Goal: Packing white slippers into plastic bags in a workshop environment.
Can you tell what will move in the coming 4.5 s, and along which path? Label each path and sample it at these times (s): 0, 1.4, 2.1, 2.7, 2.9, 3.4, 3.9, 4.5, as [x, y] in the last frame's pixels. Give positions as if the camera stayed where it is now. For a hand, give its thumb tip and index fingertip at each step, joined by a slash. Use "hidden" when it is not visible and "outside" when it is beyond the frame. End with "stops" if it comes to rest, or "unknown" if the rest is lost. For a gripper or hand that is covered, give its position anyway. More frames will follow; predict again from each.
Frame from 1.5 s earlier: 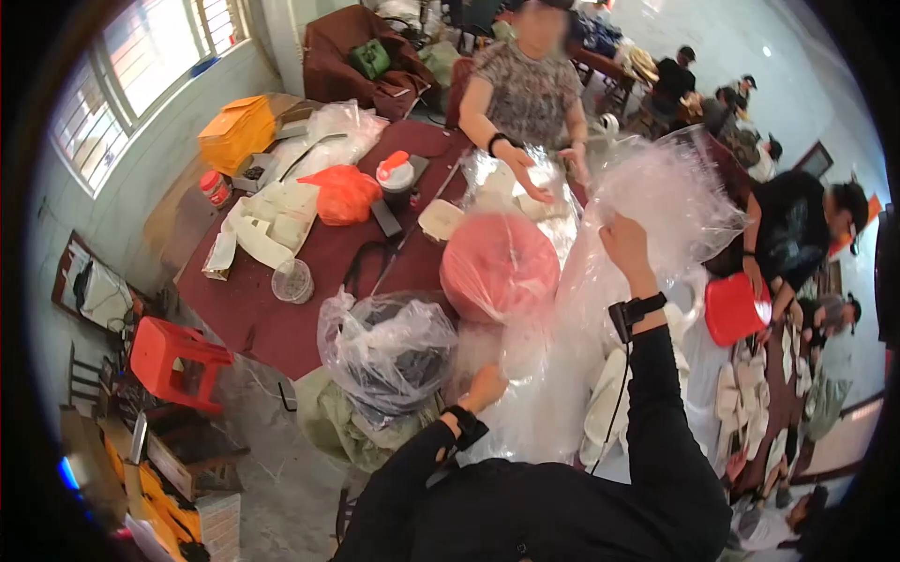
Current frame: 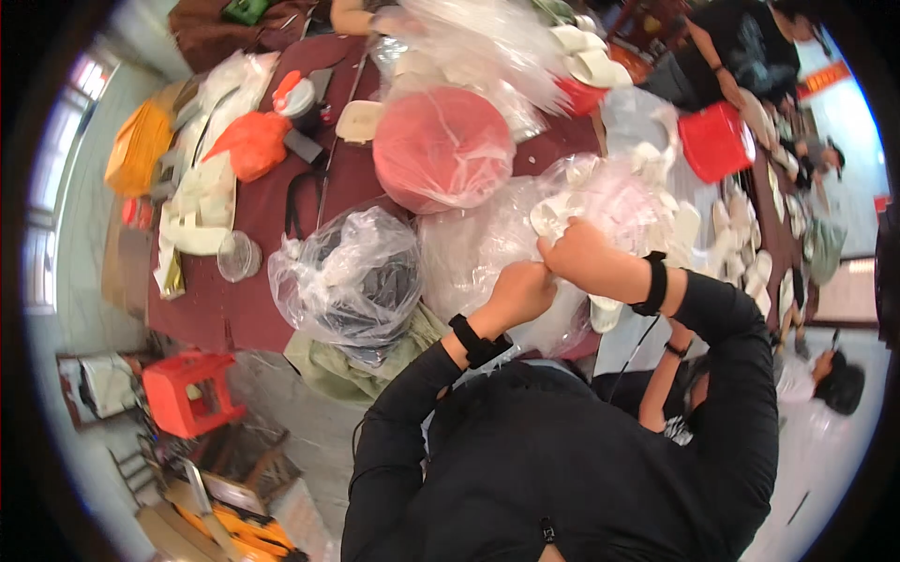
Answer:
stack of pink-edged clear bags: [541, 246] [505, 268] [495, 291] [498, 282] stops
single clear plastic bag: hidden [534, 368] [518, 434] [525, 311] [535, 302] [517, 273] [517, 273] [514, 254]
left hand: [547, 286]/[546, 278] [484, 395]/[493, 387] [438, 428]/[460, 422] [541, 276]/[533, 276] [549, 274]/[548, 274] [570, 262]/[574, 251] [459, 285]/[433, 264] [438, 285]/[410, 260]
right hand: [571, 264]/[556, 248] [570, 283]/[564, 276] [563, 313]/[558, 305] [559, 312]/[555, 312] [561, 312]/[553, 315] [564, 311]/[557, 307] [561, 312]/[557, 299] [525, 288]/[535, 261]

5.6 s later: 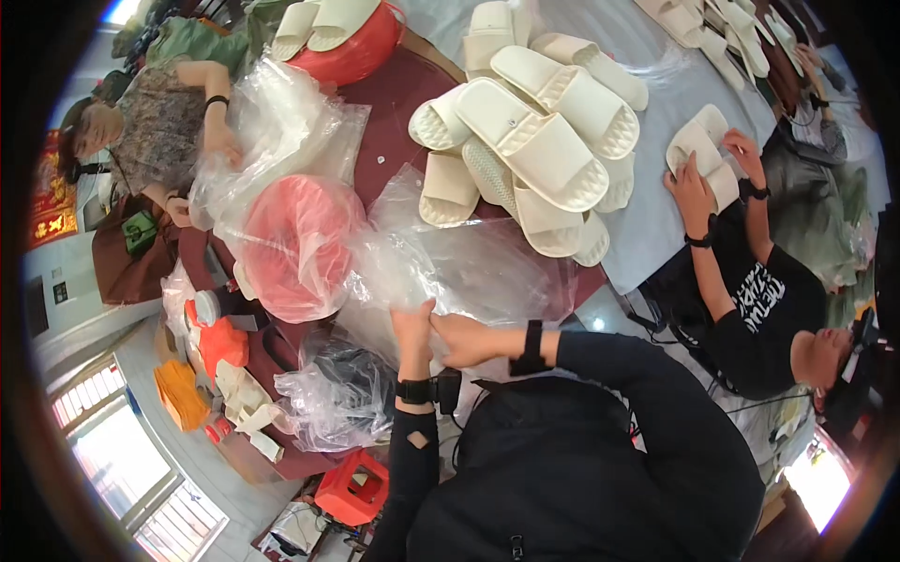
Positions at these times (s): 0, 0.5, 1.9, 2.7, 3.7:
single clear plastic bag: [408, 278] [407, 288] [527, 379] [442, 306] [418, 314]
left hand: [430, 302]/[413, 297] [423, 317]/[409, 302] [446, 256]/[434, 244] [410, 290]/[408, 284] [374, 299]/[370, 289]
right hand: [443, 350]/[423, 313] [460, 270]/[472, 249] [553, 274]/[534, 268] [489, 238]/[494, 224] [492, 262]/[488, 241]

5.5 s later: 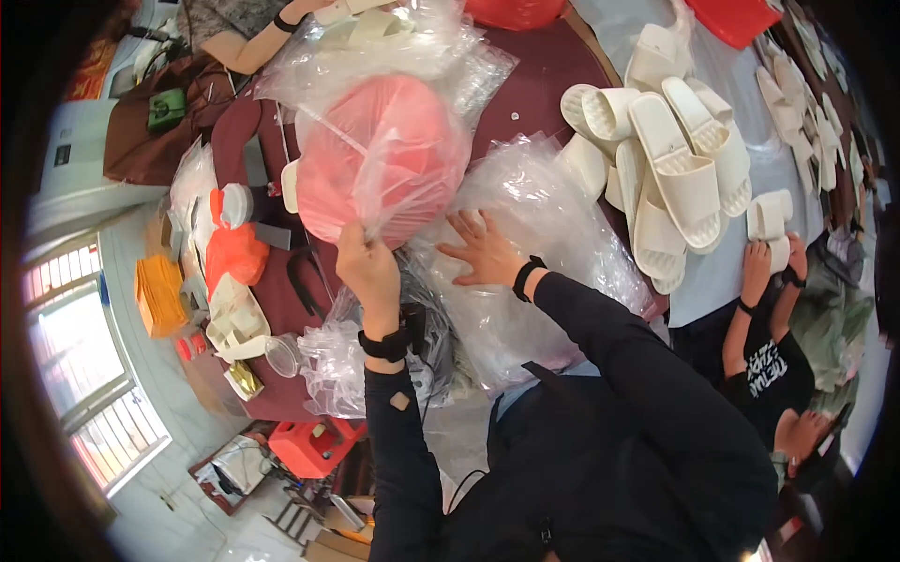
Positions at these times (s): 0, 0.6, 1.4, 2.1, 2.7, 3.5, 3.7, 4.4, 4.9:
small wooden chair: hidden hidden hidden [534, 485] hidden hidden [563, 430] [541, 425] [569, 406]
left hand: [375, 237]/[372, 236] [395, 246]/[392, 247] [491, 345]/[466, 317] [578, 419]/[574, 421] [545, 453]/[535, 452] [580, 421]/[578, 414] [579, 440]/[576, 434] [569, 441]/[566, 439] [524, 446]/[518, 438]
right hand: [458, 282]/[441, 245] [449, 276]/[449, 233] [581, 262]/[591, 221] [633, 320]/[641, 292] [611, 384]/[605, 374] [597, 437]/[598, 435] [558, 438]/[558, 435] [533, 435]/[529, 431] [558, 437]/[560, 434]

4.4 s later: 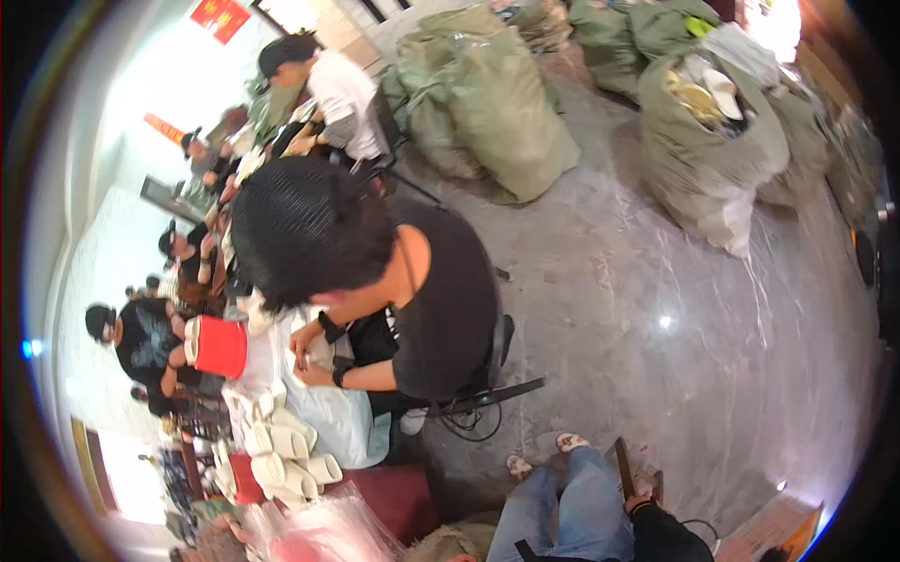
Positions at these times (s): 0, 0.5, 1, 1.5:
small wooden chair: [636, 478] [619, 445] [603, 442] [548, 448]
left hand: [471, 561]/[475, 560] outside outside outside
right hand: [625, 503]/[625, 502] [633, 476]/[638, 468] [618, 483]/[627, 470] [558, 472]/[563, 467]

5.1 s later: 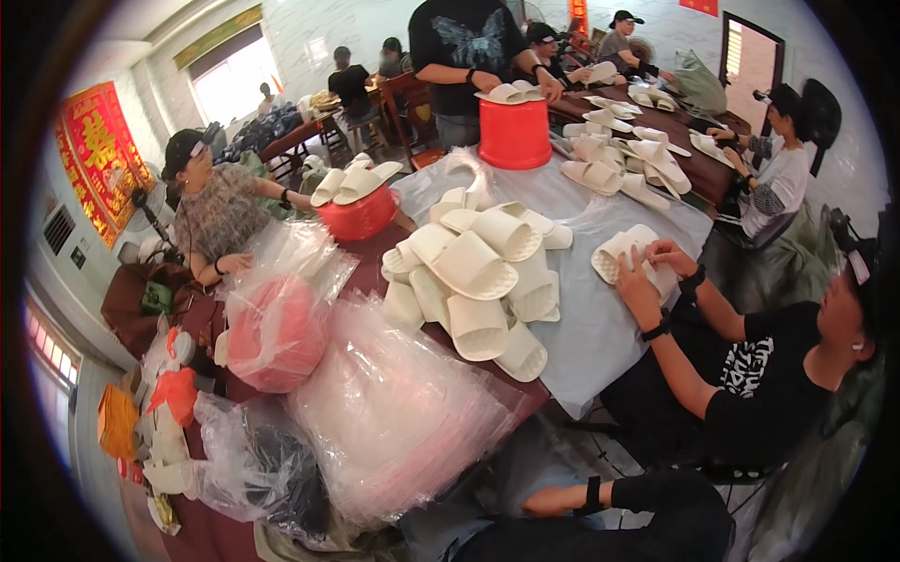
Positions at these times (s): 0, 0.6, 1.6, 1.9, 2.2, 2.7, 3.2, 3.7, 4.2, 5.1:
left hand: [372, 544]/[378, 541] outside outside outside outside [414, 445]/[422, 435] [372, 426]/[364, 422] [415, 461]/[431, 459] [500, 427]/[502, 424] [600, 455]/[598, 446]
right hand: [531, 516]/[531, 512] [547, 503]/[543, 501] [539, 474]/[532, 469] [533, 482]/[530, 476] [503, 480]/[500, 474] [439, 540]/[413, 505] [401, 530]/[389, 502] [430, 426]/[425, 421] [407, 386]/[401, 374] [448, 359]/[442, 351]

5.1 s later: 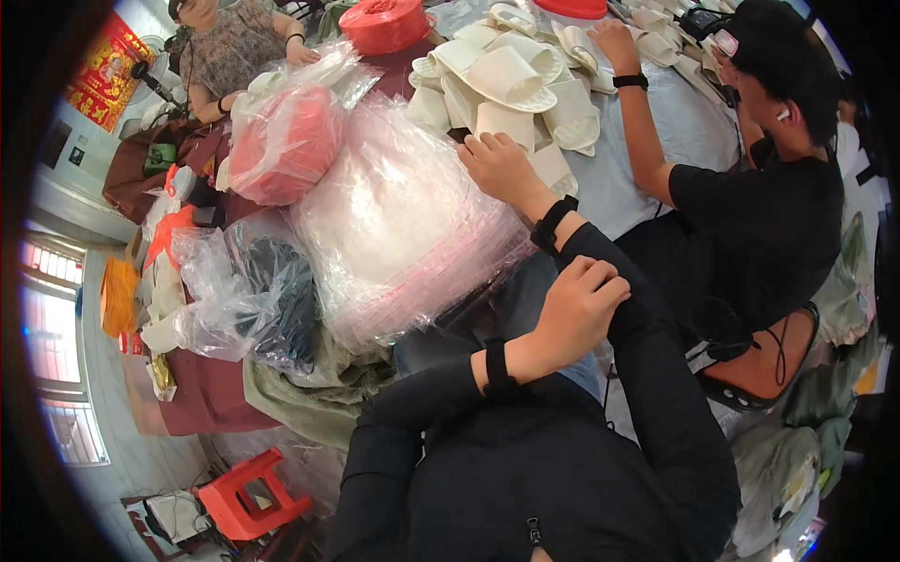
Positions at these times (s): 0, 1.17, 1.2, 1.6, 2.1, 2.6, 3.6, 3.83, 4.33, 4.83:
clear bag of black items: [249, 292] [249, 292] [249, 292] [249, 292] [249, 292] [249, 292] [265, 290] [266, 290] [207, 299] [258, 318]
left hand: [624, 296]/[626, 282] [588, 277]/[587, 275] [587, 277]/[586, 275] [592, 299]/[590, 307] [418, 193]/[431, 203] [421, 239]/[422, 239] [302, 297]/[262, 272] [257, 298]/[242, 290] [170, 310]/[158, 310] [262, 386]/[241, 385]
right hand: [470, 161]/[464, 152] [569, 98]/[569, 91] [570, 99]/[569, 92] [534, 108]/[528, 105] [434, 324]/[420, 281] [442, 325]/[429, 310] [453, 273]/[433, 251] [437, 284]/[414, 262] [383, 353]/[355, 330] [414, 310]/[393, 285]

